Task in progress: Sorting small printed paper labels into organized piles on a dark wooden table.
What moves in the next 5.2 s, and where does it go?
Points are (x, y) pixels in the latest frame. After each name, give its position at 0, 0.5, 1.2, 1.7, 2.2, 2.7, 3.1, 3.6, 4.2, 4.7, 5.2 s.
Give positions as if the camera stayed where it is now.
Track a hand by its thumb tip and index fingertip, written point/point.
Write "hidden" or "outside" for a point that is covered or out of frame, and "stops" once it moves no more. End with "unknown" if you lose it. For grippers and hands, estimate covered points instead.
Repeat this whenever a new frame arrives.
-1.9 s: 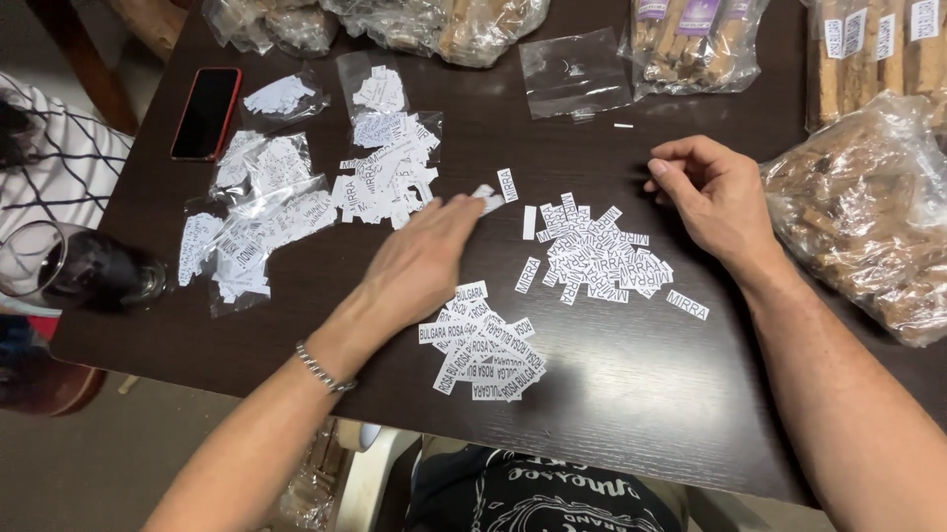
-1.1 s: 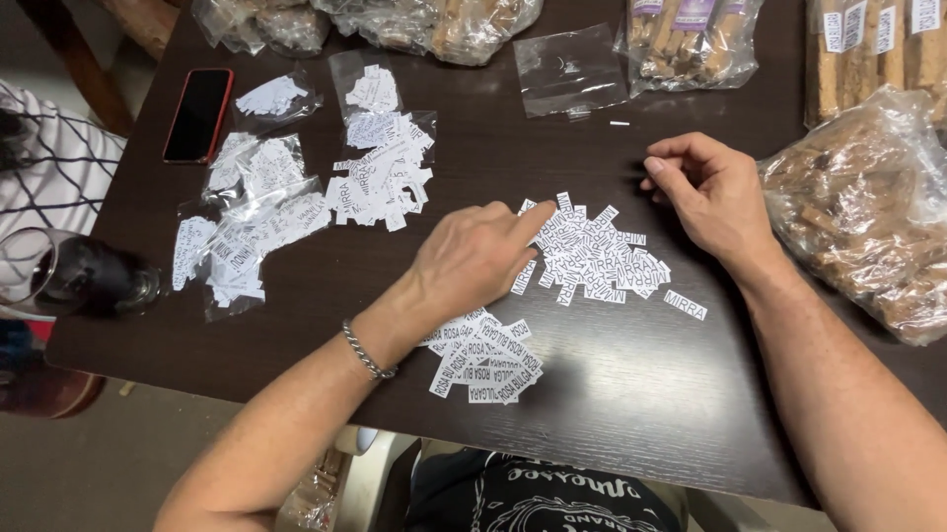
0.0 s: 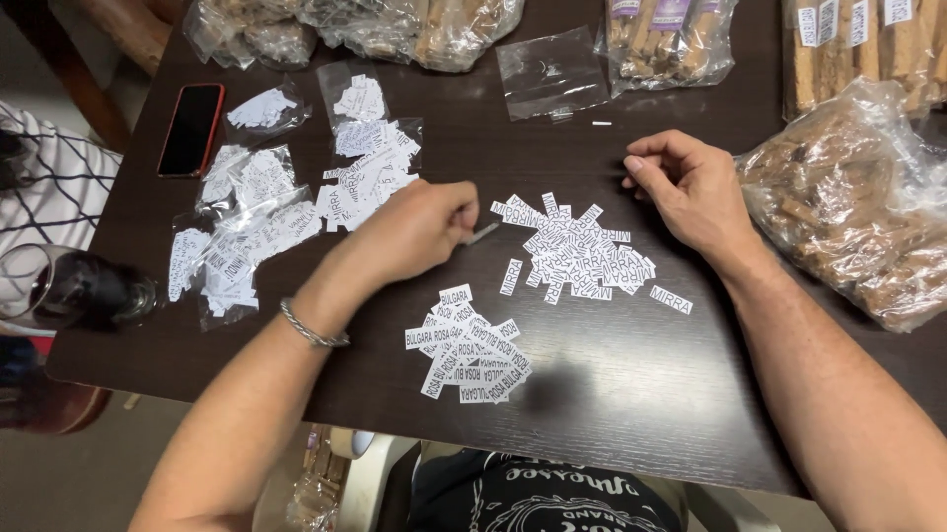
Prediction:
loose pile of mixed paper labels: (367, 183) (367, 183) (367, 183) (367, 183) (367, 183) (367, 183) (367, 183) (367, 183) (372, 180) (404, 191) (407, 191)
white MIRRA label: (670, 300) (670, 300) (670, 300) (644, 269) hidden hidden hidden hidden hidden hidden hidden
small white paper label: (482, 232) (510, 255) hidden hidden hidden hidden hidden hidden hidden hidden hidden
small white paper label: hidden hidden hidden hidden hidden (405, 176) (444, 214) hidden hidden hidden hidden
left hand: (459, 237)/(468, 233) (465, 190)/(472, 185) (452, 235)/(471, 208) (470, 415)/(467, 311) (406, 224)/(401, 198) (404, 186)/(407, 170) (429, 200)/(432, 195) (380, 178)/(376, 152) (332, 238)/(386, 210) (394, 233)/(390, 177) (372, 194)/(377, 150)
right hand: (628, 161)/(624, 150) (629, 162)/(625, 151) (667, 219)/(664, 160) (609, 408)/(608, 302) (611, 186)/(611, 131) (642, 168)/(650, 130) (634, 170)/(640, 133) stops

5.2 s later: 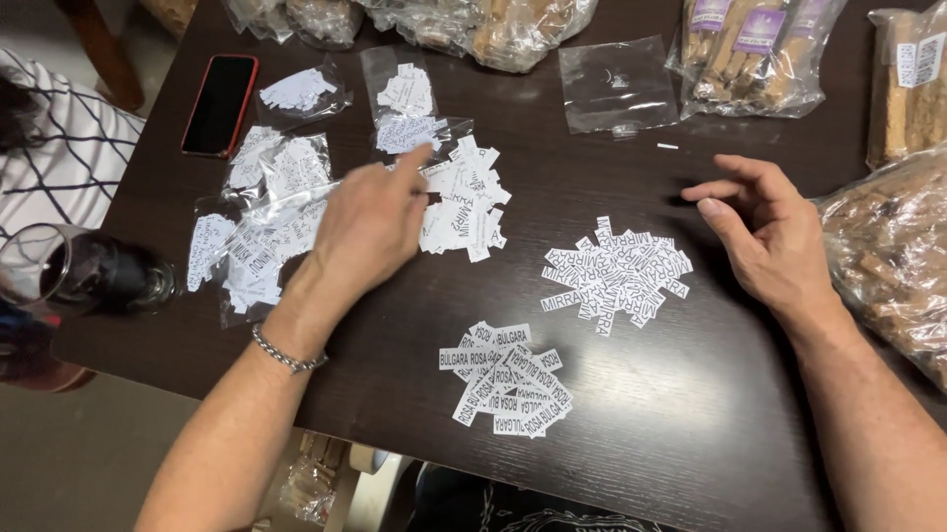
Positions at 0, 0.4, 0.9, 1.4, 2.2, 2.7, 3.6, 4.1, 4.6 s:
small white paper label: hidden hidden hidden hidden (516, 244) (553, 267) (553, 267) (553, 267) hidden
left hand: (422, 196)/(432, 149) (456, 220)/(453, 196) (445, 197)/(453, 206) (522, 206)/(530, 188) (513, 230)/(529, 203) (431, 200)/(474, 193) (413, 189)/(425, 176) (544, 261)/(531, 209) (507, 244)/(525, 230)

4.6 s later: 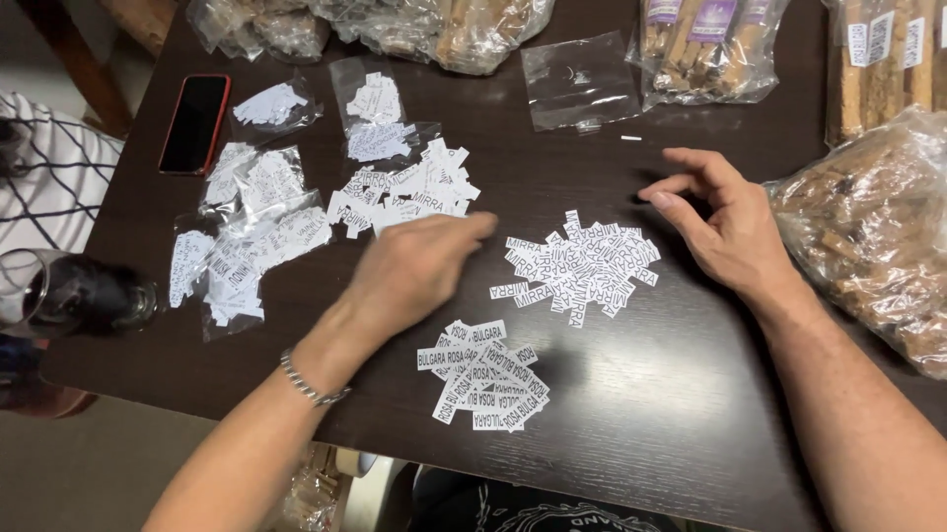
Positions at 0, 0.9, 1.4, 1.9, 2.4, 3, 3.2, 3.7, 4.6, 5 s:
left hand: (476, 242)/(491, 226) (386, 238)/(391, 197) (388, 234)/(393, 232) (368, 237)/(380, 249) (397, 223)/(367, 210) (393, 217)/(393, 215) (376, 214)/(381, 196) (431, 244)/(422, 215) (346, 226)/(387, 205) (417, 224)/(419, 178)

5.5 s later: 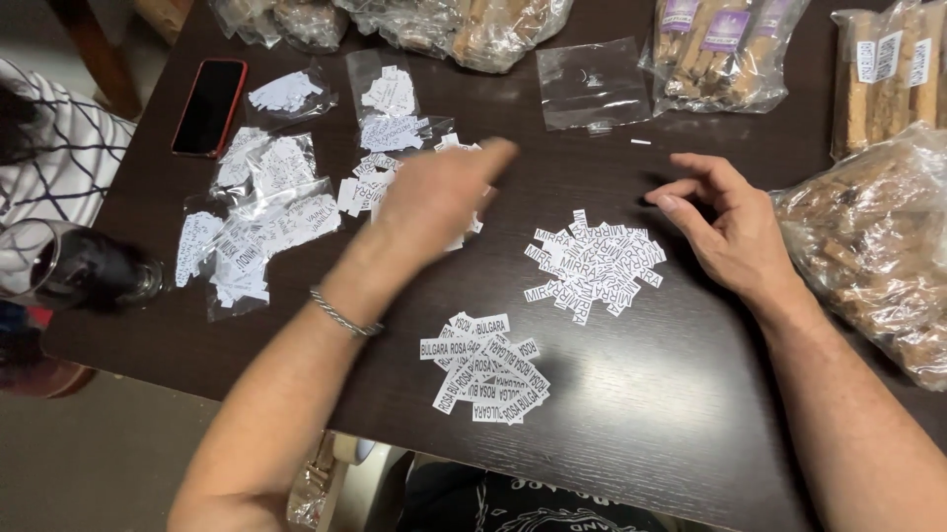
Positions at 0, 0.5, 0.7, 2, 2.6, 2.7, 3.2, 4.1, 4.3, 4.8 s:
small clear bag of bluish labels: (391, 133) (391, 133) (391, 133) (391, 133) (391, 133) (391, 133) (391, 133) (345, 132) (356, 131) (326, 107)
small clear bag of white labels: (388, 90) (388, 90) (388, 90) (388, 90) (388, 90) (388, 90) (388, 90) (388, 90) (385, 91) (364, 61)
left hand: (476, 197)/(502, 153) (393, 155)/(414, 123) (392, 155)/(397, 119) (343, 196)/(381, 174) (562, 246)/(586, 236) (566, 259)/(597, 256) (305, 186)/(348, 148) (334, 215)/(363, 185) (326, 216)/(359, 190) (308, 213)/(347, 179)
right hand: (662, 199)/(670, 163) (662, 200)/(670, 163) (661, 200)/(671, 163) (659, 199)/(667, 163) (661, 199)/(669, 164) (660, 200)/(668, 165) (657, 200)/(666, 163) (402, 181)/(393, 162) (386, 172)/(387, 154) (352, 133)/(350, 117)

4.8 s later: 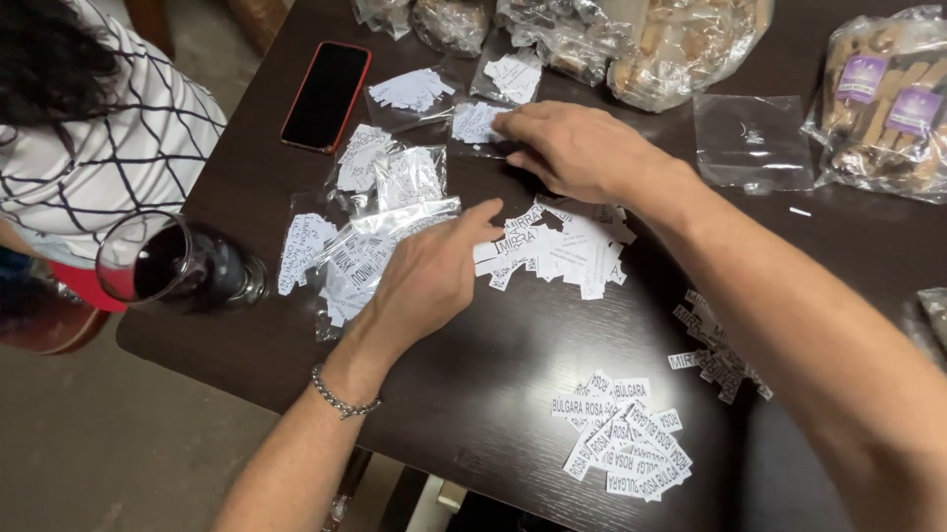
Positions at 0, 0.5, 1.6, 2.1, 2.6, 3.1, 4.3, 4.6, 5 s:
small bunch of MIRRA labels: hidden hidden (535, 237) (526, 300) (681, 327) hidden hidden hidden hidden
white MIRRA label: hidden hidden hidden hidden hidden (538, 284) (669, 337) stops
pair of ROSA BULGARA labels: hidden hidden hidden hidden hidden hidden (564, 250) (557, 337) (562, 341)
left hand: (461, 243)/(506, 211) (443, 241)/(497, 188) (492, 258)/(537, 214) (480, 314)/(529, 260) (588, 281)/(661, 206) (484, 299)/(532, 241) (501, 293)/(546, 236) (491, 304)/(531, 256) (493, 352)/(541, 300)
right hand: (506, 158)/(498, 137) (806, 297)/(800, 243) (850, 313)/(855, 277) (846, 312)/(851, 277) (855, 310)/(856, 275) (851, 310)/(854, 275) stops

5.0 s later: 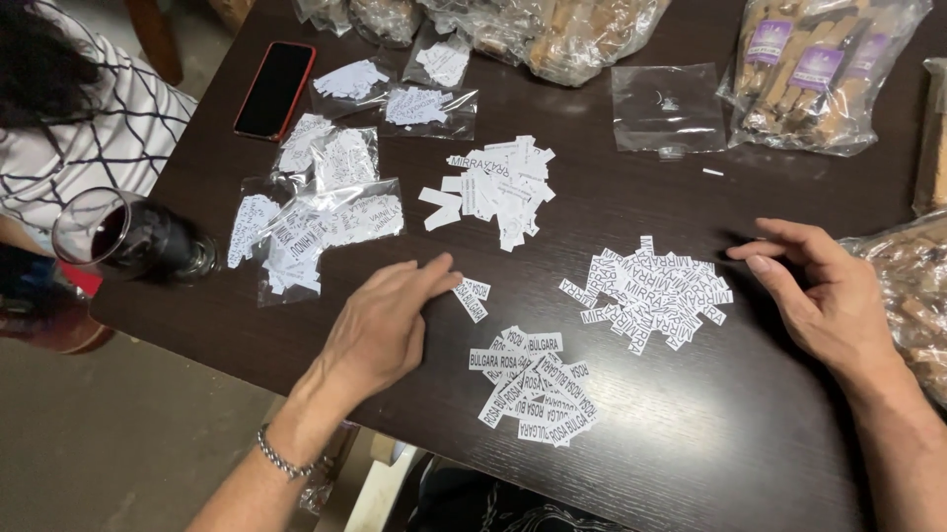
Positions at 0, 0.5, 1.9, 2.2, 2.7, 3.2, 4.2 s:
pair of ROSA BULGARA labels: (471, 296) (497, 316) stops
small white paper label: (441, 219) (441, 219) (459, 242) (489, 245) (489, 245) (488, 244) (569, 290)
small printed paper labels: hidden hidden hidden hidden (431, 245) (456, 253) (460, 254)
left hand: (411, 310)/(445, 256) (437, 245)/(435, 190) (460, 259)/(463, 222) (431, 248)/(494, 219) (386, 255)/(381, 203) (412, 299)/(479, 273) (412, 267)/(477, 207)

